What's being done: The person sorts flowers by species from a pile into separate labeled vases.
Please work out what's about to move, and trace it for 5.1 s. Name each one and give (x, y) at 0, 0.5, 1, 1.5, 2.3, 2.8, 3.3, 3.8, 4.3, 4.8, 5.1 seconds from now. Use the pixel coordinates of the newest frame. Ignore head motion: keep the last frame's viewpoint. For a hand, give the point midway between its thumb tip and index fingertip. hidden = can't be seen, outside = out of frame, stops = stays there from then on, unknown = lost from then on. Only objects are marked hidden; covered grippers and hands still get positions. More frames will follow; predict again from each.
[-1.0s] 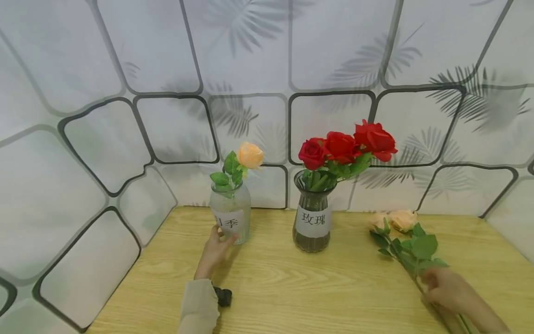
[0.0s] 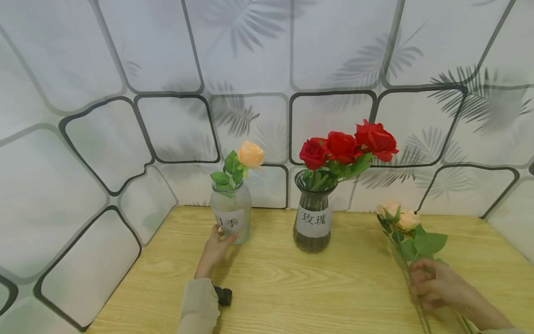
peach rose with dark stem: (401, 249) (399, 242) (397, 235) (394, 227) (397, 226) (389, 228) (384, 229) (371, 225) (362, 221) (355, 219) (347, 217)

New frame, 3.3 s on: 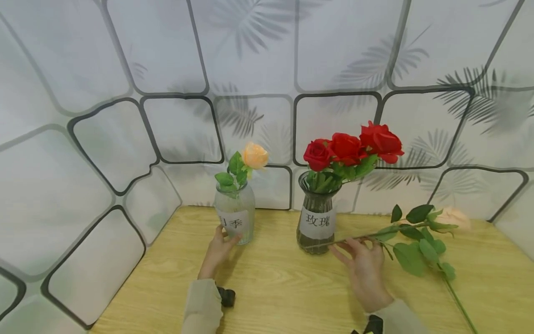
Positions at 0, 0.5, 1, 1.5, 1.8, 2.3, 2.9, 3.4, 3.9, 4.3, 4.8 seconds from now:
peach rose with dark stem: (389, 231) (376, 227) (367, 223) (359, 221) (351, 218) (339, 213) (325, 199) (314, 185) (292, 168) (272, 152) (252, 155)
right hand: (354, 237) (337, 233) (327, 223) (316, 221) (309, 216) (299, 209) (286, 195) (277, 183) (261, 174) (249, 171) (243, 184)

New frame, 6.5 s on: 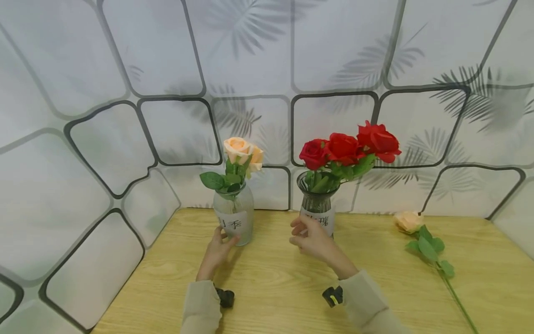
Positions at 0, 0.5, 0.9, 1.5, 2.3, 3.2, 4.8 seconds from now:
right hand: (290, 233) (312, 236) (330, 238) (364, 244) (404, 257) unknown

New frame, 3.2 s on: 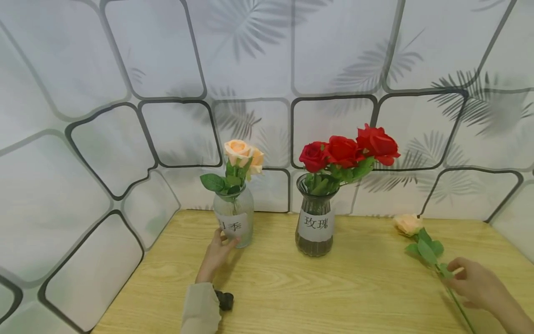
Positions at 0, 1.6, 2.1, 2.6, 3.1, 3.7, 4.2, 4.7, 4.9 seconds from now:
peach rose with light green stem: (435, 264) (439, 254) (434, 250) (434, 245) (442, 246) (437, 241) (437, 238) (434, 236) (426, 234)

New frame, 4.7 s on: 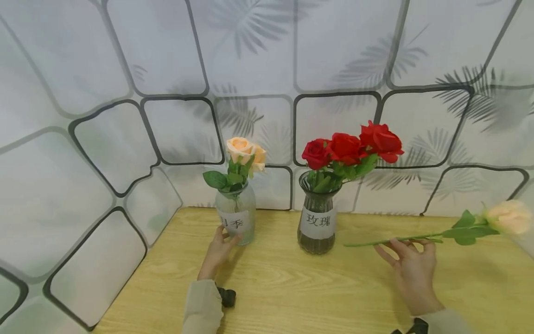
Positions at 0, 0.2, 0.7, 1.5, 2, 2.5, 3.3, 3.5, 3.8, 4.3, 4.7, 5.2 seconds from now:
peach rose with light green stem: (438, 235) (430, 232) (413, 225) (386, 212) (370, 208) (357, 203) (332, 192) (319, 188) (311, 184) (297, 164) (281, 153) hidden
right hand: (400, 236) (394, 233) (378, 224) (351, 211) (342, 212) (329, 209) (296, 188) (287, 186) (277, 185) (264, 176) (250, 174) unknown

